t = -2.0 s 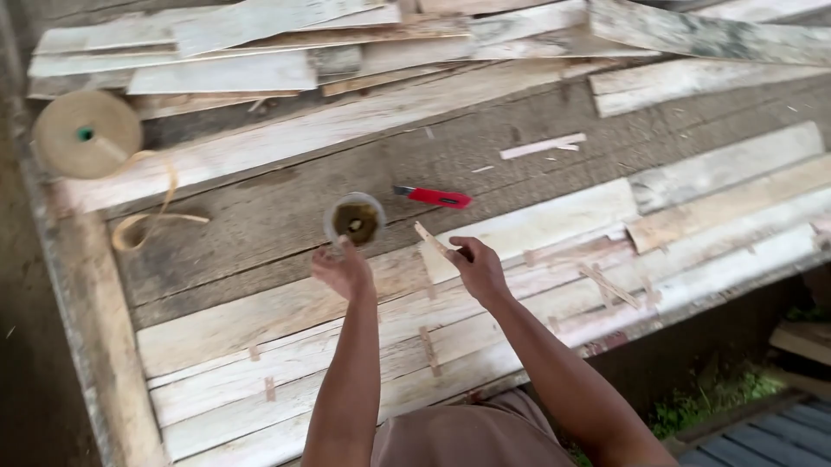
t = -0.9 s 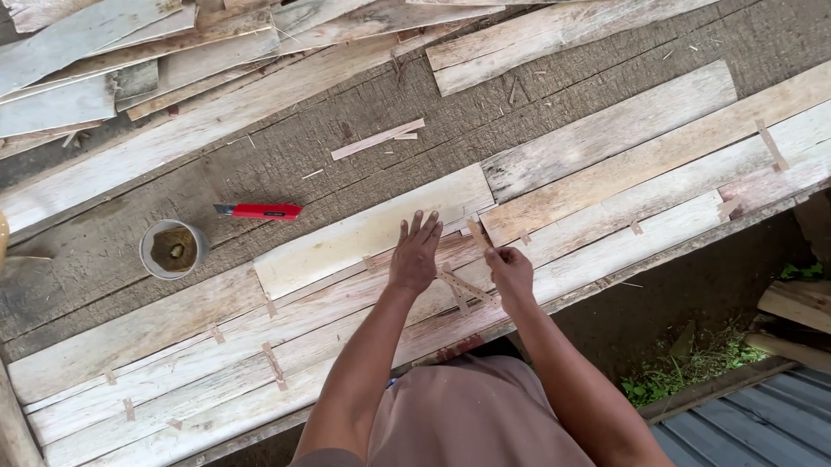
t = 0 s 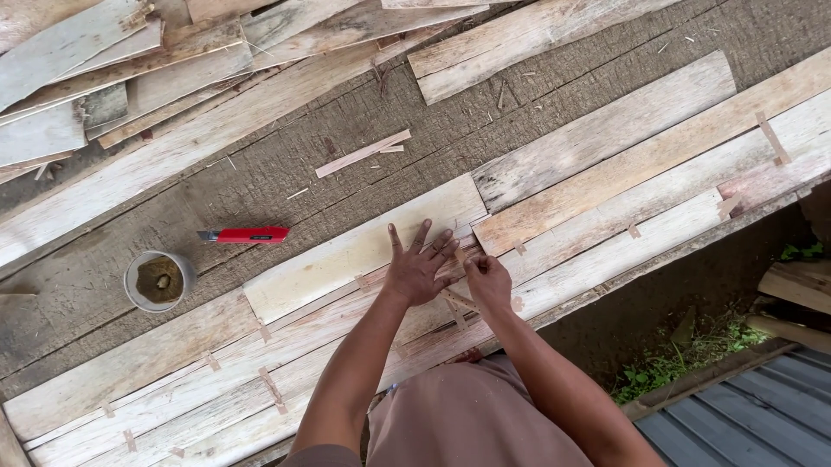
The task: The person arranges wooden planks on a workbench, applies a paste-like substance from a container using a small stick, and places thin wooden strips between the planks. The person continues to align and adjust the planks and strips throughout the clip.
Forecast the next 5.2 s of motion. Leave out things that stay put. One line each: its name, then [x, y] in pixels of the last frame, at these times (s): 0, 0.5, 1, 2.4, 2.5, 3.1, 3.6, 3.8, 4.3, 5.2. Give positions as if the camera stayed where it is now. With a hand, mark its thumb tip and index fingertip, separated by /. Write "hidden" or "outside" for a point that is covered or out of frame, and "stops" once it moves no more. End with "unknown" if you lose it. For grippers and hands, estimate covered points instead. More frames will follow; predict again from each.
short strip of brown paper tape: [461, 257] [462, 259] [470, 254] hidden hidden hidden hidden hidden hidden [516, 240]
left hand: [456, 280]/[456, 244] [460, 291]/[463, 251] [457, 300]/[464, 251] [459, 307]/[463, 252] [459, 309]/[464, 253] [459, 311]/[464, 254] [456, 282]/[450, 237] [463, 293]/[453, 239] [460, 282]/[451, 236] [485, 289]/[486, 255]
right hand: [464, 264]/[467, 266] [464, 265]/[466, 269] [470, 268]/[475, 267] [451, 241]/[474, 180] [449, 236]/[473, 178] [446, 232]/[477, 175] [458, 243]/[484, 182] [456, 255]/[478, 200] [463, 253]/[486, 193] [518, 246]/[521, 234]

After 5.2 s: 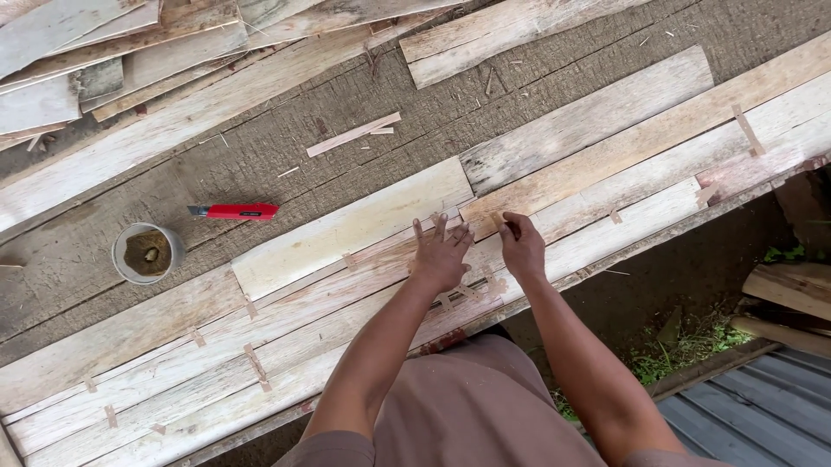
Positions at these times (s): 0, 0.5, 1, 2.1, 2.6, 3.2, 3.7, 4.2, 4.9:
short strip of brown paper tape: [500, 221] [457, 250] [409, 271] [247, 322] [151, 267] [146, 260] [149, 261] [155, 260] [158, 261]
left hand: [468, 267]/[470, 234] [458, 252]/[455, 243] [401, 269]/[402, 269] [219, 331]/[219, 329] [127, 315]/[109, 311] [145, 266]/[97, 266] [144, 266]/[98, 268] [146, 265]/[103, 266] [150, 265]/[106, 265]
right hand: [502, 227]/[505, 216] [463, 258]/[463, 243] [414, 280]/[419, 256] [257, 327]/[259, 326] [160, 264]/[167, 259] [149, 255]/[154, 255] [154, 259]/[158, 250] [170, 246]/[164, 245] [169, 258]/[175, 256]

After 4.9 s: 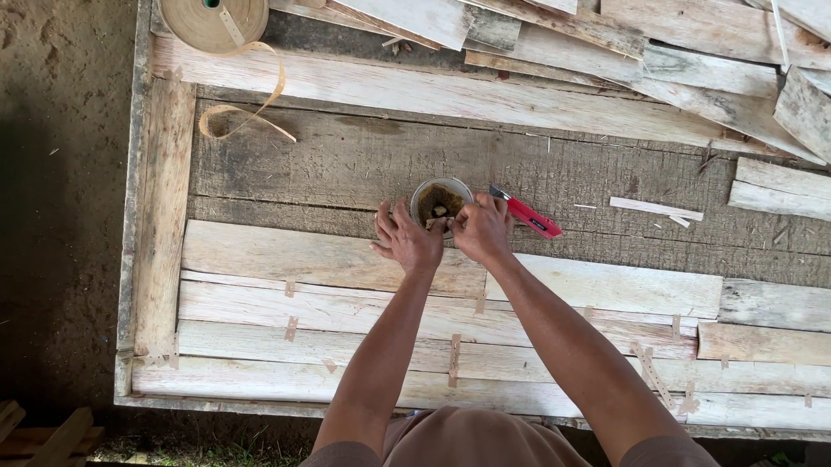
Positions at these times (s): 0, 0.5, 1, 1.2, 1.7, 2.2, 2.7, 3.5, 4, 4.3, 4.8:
short strip of brown paper tape: [448, 223] [475, 212] [492, 306] [509, 328] [567, 372] [646, 410] [723, 424] [825, 405] outside outside outside
left hand: [440, 223]/[404, 201] [438, 219]/[400, 203] [476, 308]/[471, 307] [500, 332]/[490, 319] [563, 370]/[555, 363] [630, 400]/[621, 395] [714, 430]/[710, 397] [769, 420]/[770, 381] outside outside outside
right hand: [452, 225]/[461, 227] [493, 215]/[495, 215] [504, 310]/[507, 316] [525, 333]/[526, 337] [574, 377]/[574, 379] [660, 424]/[659, 424] [729, 444]/[723, 447] [830, 419]/[821, 421] outside outside outside

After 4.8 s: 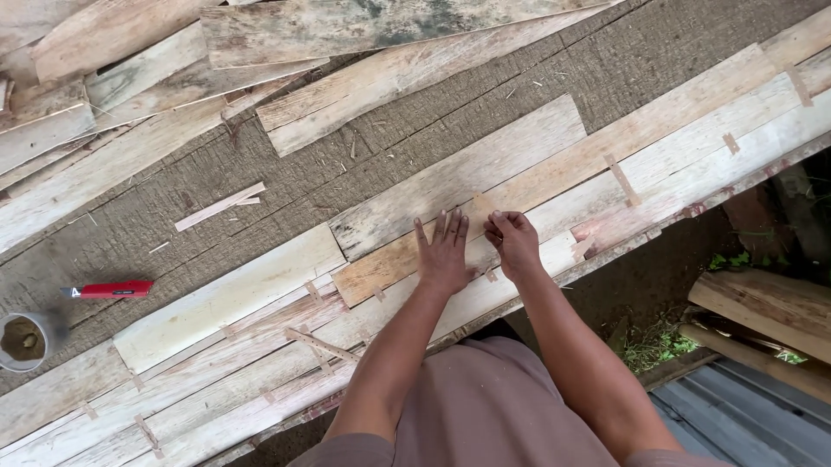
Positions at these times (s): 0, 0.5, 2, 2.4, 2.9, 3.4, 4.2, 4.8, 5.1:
short strip of brown paper tape: [486, 208] [468, 206] [466, 196] [463, 192] [469, 199] stops
left hand: [477, 271]/[464, 219] [466, 272]/[462, 219] [462, 273]/[462, 218] [462, 274]/[462, 218] [463, 272]/[464, 218] [465, 272]/[461, 217] [469, 266]/[453, 215] [412, 286]/[394, 252] [322, 324]/[310, 294]
right hand: [494, 211]/[498, 216] [476, 211]/[480, 215] [471, 206]/[489, 212] [462, 187]/[486, 194] [476, 209]/[491, 203] [467, 223]/[464, 204] [479, 227]/[476, 205] [471, 218]/[471, 205] [423, 252]/[435, 236]

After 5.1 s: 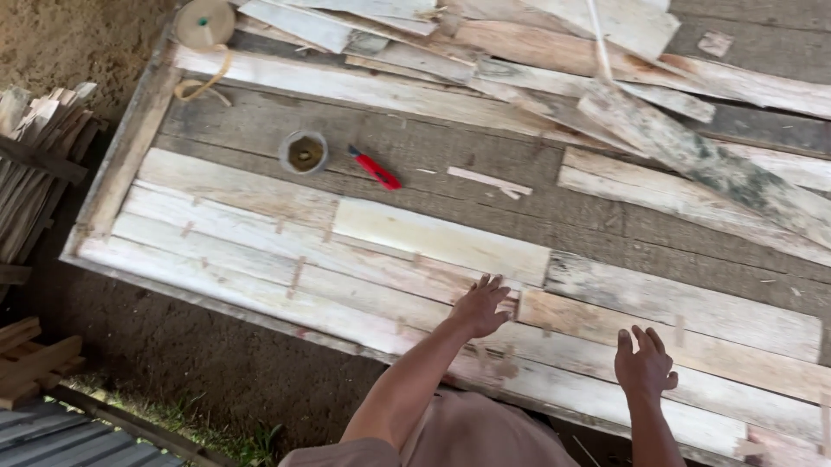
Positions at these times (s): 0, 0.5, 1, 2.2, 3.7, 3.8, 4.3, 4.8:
long strip of brown paper tape: hidden hidden hidden hidden [183, 83] [185, 87] [188, 121] [217, 167]
left hand: [510, 315]/[508, 287] [326, 303]/[325, 281] [231, 287]/[224, 270] [165, 168]/[172, 162] [187, 111]/[194, 105] [193, 112]/[197, 112] [191, 108]/[189, 106] [207, 152]/[222, 146]
right hand: [625, 332]/[632, 329] [428, 287]/[439, 277] [330, 250]/[337, 237] [187, 154]/[193, 150] [190, 122]/[189, 122] [190, 119]/[187, 119] [196, 114]/[202, 120] [213, 167]/[218, 164]

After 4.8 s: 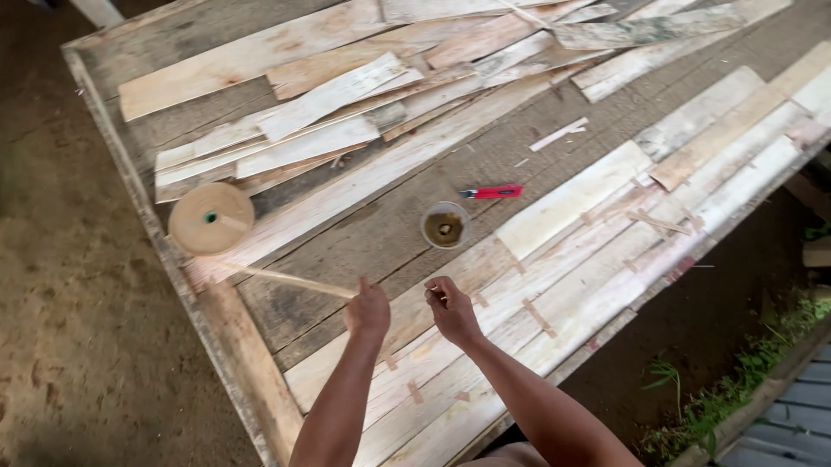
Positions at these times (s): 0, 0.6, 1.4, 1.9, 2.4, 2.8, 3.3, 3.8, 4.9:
clear plastic cup of brown paste: [445, 226] [445, 226] [445, 226] [439, 233] [484, 224] [587, 209] [617, 190] [625, 180] [642, 174]
long strip of brown paper tape: [432, 289] [525, 290] [547, 275] [545, 265] [594, 243] [694, 231] [698, 209] [679, 195] [662, 188]
left hand: [374, 305]/[372, 291] [519, 283]/[517, 283] [473, 261]/[482, 261] [441, 247]/[445, 257] [490, 243]/[487, 249] [593, 228]/[591, 234] [622, 209]/[619, 213] [628, 199]/[626, 203] [631, 174]/[628, 175]
right hand: [430, 292]/[429, 287] [530, 283]/[531, 283] [557, 283]/[556, 282] [556, 277]/[560, 274] [599, 250]/[598, 247] [682, 214]/[677, 215] [689, 194]/[687, 199] [673, 186]/[673, 190] [676, 190]/[674, 197]

